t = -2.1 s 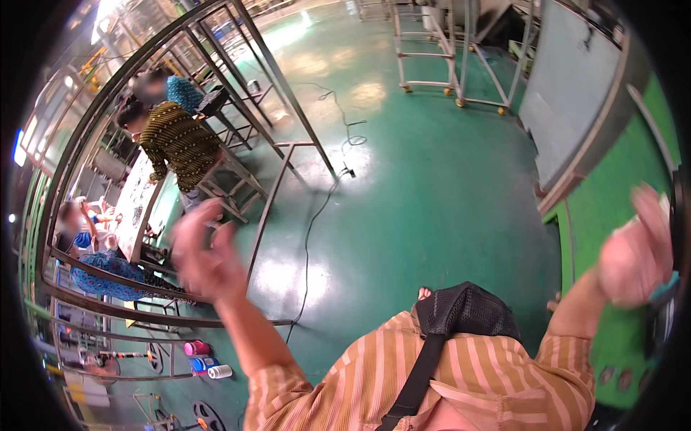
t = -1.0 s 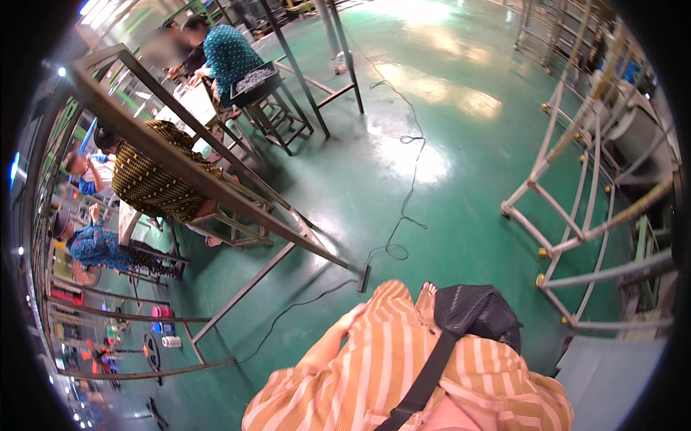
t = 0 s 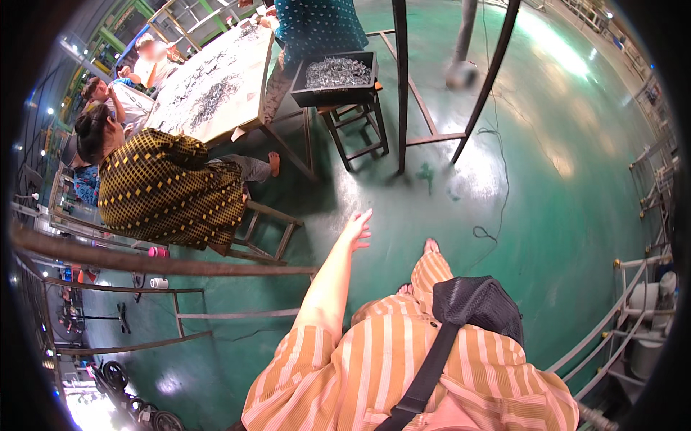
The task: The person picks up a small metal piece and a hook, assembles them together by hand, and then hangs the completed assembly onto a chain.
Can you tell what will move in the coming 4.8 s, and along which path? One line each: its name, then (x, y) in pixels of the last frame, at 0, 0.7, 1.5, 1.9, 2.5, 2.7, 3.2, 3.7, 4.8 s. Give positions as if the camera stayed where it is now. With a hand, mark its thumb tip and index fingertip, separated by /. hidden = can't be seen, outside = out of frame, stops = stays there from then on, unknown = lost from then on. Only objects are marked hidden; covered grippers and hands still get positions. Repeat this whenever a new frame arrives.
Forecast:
black plastic bin of metal hooks: (336, 78) (338, 89) (331, 120) (360, 152) (444, 152) (454, 141) (435, 117) (440, 110) (440, 110)
wooden-topped metal stool: (345, 107) (345, 107) (345, 107) (345, 107) (345, 107) (345, 107) (345, 107) (345, 107) (363, 92)
left hand: (370, 212)/(359, 214) (352, 97)/(342, 109) (328, 158)/(320, 152) (349, 202)/(343, 192) (419, 187)/(418, 180) (429, 173)/(428, 167) (418, 144)/(414, 136) (370, 194)/(364, 192) (259, 129)/(245, 115)
right hand: (474, 301)/(473, 300) (446, 151)/(450, 146) (378, 118)/(378, 114) (416, 182)/(407, 172) (478, 196)/(475, 187) (485, 181)/(481, 172) (465, 152)/(467, 144) (458, 160)/(469, 155) (384, 105)/(380, 112)

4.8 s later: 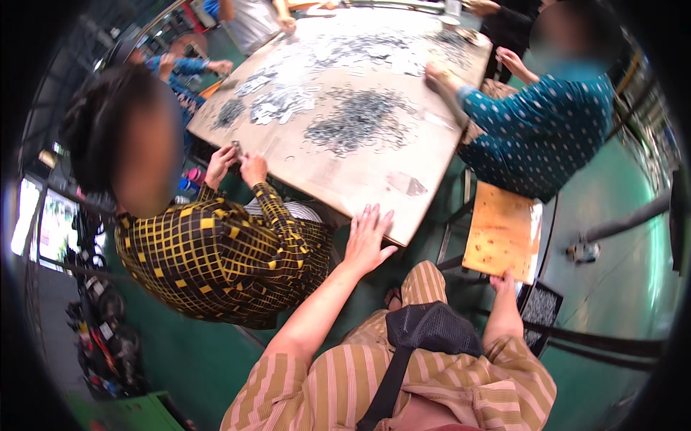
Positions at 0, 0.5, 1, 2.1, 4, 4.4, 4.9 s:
wooden-topped metal stool: (503, 232) (510, 247) hidden hidden hidden hidden hidden
bunch of small wire hooks: (358, 120) (358, 120) (358, 120) (358, 120) (388, 175) (381, 176) (411, 177)
left hand: (388, 251)/(384, 217) (388, 254)/(387, 220) (408, 208)/(398, 191) (532, 258)/(543, 253) (383, 136)/(372, 135) (376, 105)/(368, 103) (410, 149)/(406, 144)
right hand: (508, 264)/(499, 262) (492, 245)/(485, 250) (497, 228)/(501, 230) (533, 212)/(517, 211) (424, 109)/(428, 93) (406, 166)/(395, 143) (462, 137)/(464, 118)

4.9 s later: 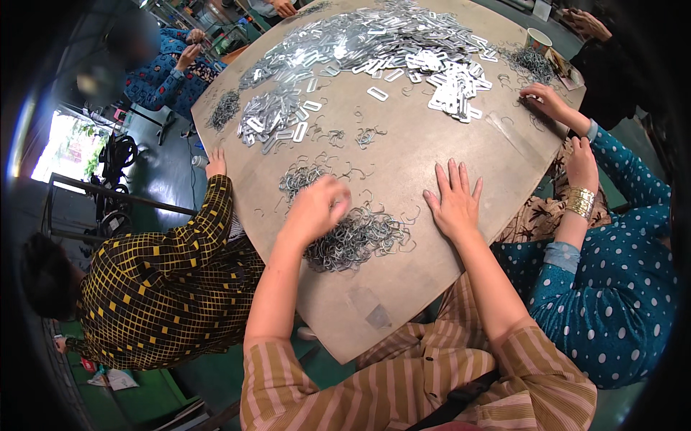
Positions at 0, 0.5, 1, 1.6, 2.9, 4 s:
bunch of small wire hooks: (345, 228) (348, 224) (342, 225) (343, 221) (322, 223) (322, 223)
left hand: (347, 200)/(345, 193) (380, 188)/(385, 168) (411, 114)/(409, 91) (395, 190)/(391, 172) (360, 149)/(335, 128) (414, 70)/(404, 51)
right hand: (426, 192)/(439, 167) (427, 191)/(441, 164) (418, 195)/(435, 165) (417, 191)/(433, 166) (425, 189)/(442, 166) (415, 211)/(440, 176)

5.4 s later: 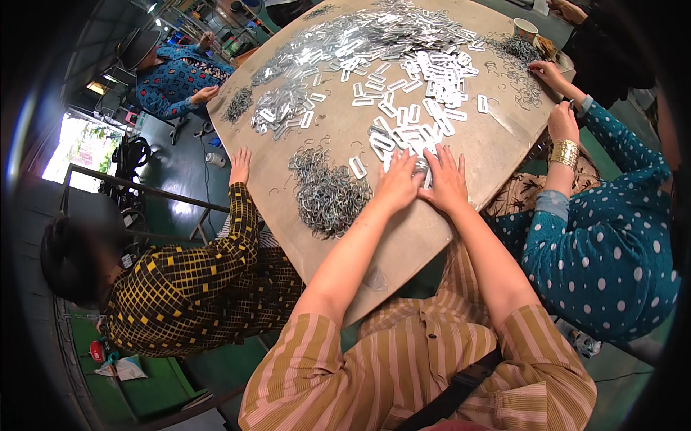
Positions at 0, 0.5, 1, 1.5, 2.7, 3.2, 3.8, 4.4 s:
bunch of slotted metal plates: (407, 145) (411, 164) stops
slotted metal plate: hidden hidden (413, 192) (413, 192) (419, 229) (394, 242) (422, 233) (431, 222)
small wire hook: hidden hidden hidden hidden (399, 238) (382, 233) (414, 228) (430, 214)
slotted metal plate: hidden hidden hidden hidden (453, 203) (457, 191) (419, 208) (433, 197)
left hand: (416, 176)/(408, 155) (353, 166)/(350, 157) (359, 204)/(360, 196) (390, 205)/(388, 208) (396, 242)/(396, 239) (382, 240)/(381, 239) (412, 237)/(409, 235) (368, 179)/(367, 180)
right hand: (413, 193)/(427, 150) (420, 202)/(429, 160) (423, 188)/(426, 169) (421, 198)/(421, 185) (414, 239)/(408, 236) (447, 200)/(451, 189) (419, 215)/(420, 213) (434, 203)/(435, 198)

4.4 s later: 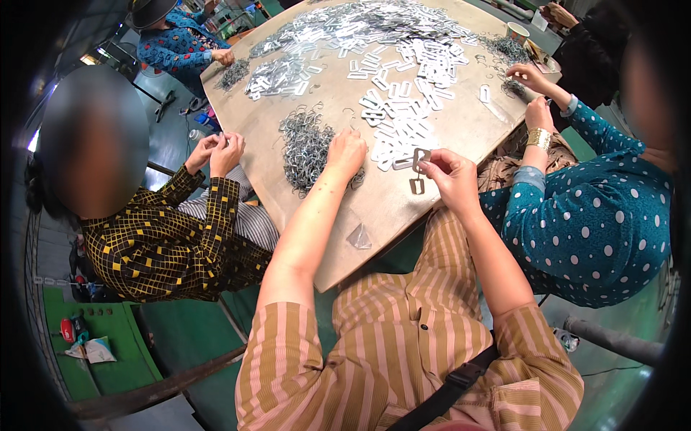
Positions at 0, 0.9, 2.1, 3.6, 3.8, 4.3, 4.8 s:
slotted metal plate: (417, 186) hidden (395, 215) (420, 202) (421, 224) (423, 274) (407, 273)
small wire hook: (418, 175) (414, 187) (392, 209) (428, 191) hidden hidden hidden
slotted metal plate: (421, 159) (414, 172) (390, 195) (436, 163) (448, 183) (428, 259) (413, 263)
small wire hook: hidden hidden hidden hidden hidden (364, 198) (409, 257)
left hand: (356, 145)/(355, 146) (353, 204)/(353, 203) (380, 183)/(380, 180) (350, 183)/(349, 181) (336, 172)/(336, 170) (361, 206)/(362, 204) (409, 266)/(407, 263)
right hand: (422, 164)/(423, 160) (415, 177)/(417, 173) (395, 202)/(398, 196) (436, 179)/(434, 174) (445, 197)/(445, 193) (430, 265)/(432, 260) (416, 268)/(418, 262)

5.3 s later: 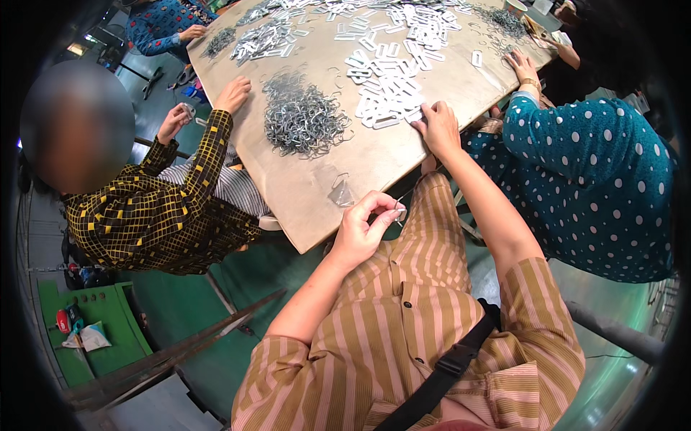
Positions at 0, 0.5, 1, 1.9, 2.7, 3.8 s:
slotted metal plate: (392, 218) (388, 216) (385, 214) (392, 224) (397, 195) (405, 149)
slotted metal plate: (399, 212) (393, 212) (386, 205) (387, 212) (396, 186) (400, 142)
small wire hook: (398, 200) (389, 195) (385, 193) (384, 194) (390, 178) hidden
slotted metal plate: (415, 115) (409, 116) (384, 177) (389, 178) (387, 158) (334, 152)
left hand: (392, 211)/(394, 207) (388, 205)/(389, 204) (382, 197)/(380, 197) (381, 201)/(381, 200) (375, 127)/(372, 127) (324, 127)/(322, 129)
right hand: (415, 122)/(422, 113) (405, 124)/(414, 123) (382, 174)/(386, 173) (386, 170)/(388, 169) (401, 106)/(393, 103) (388, 124)/(385, 123)

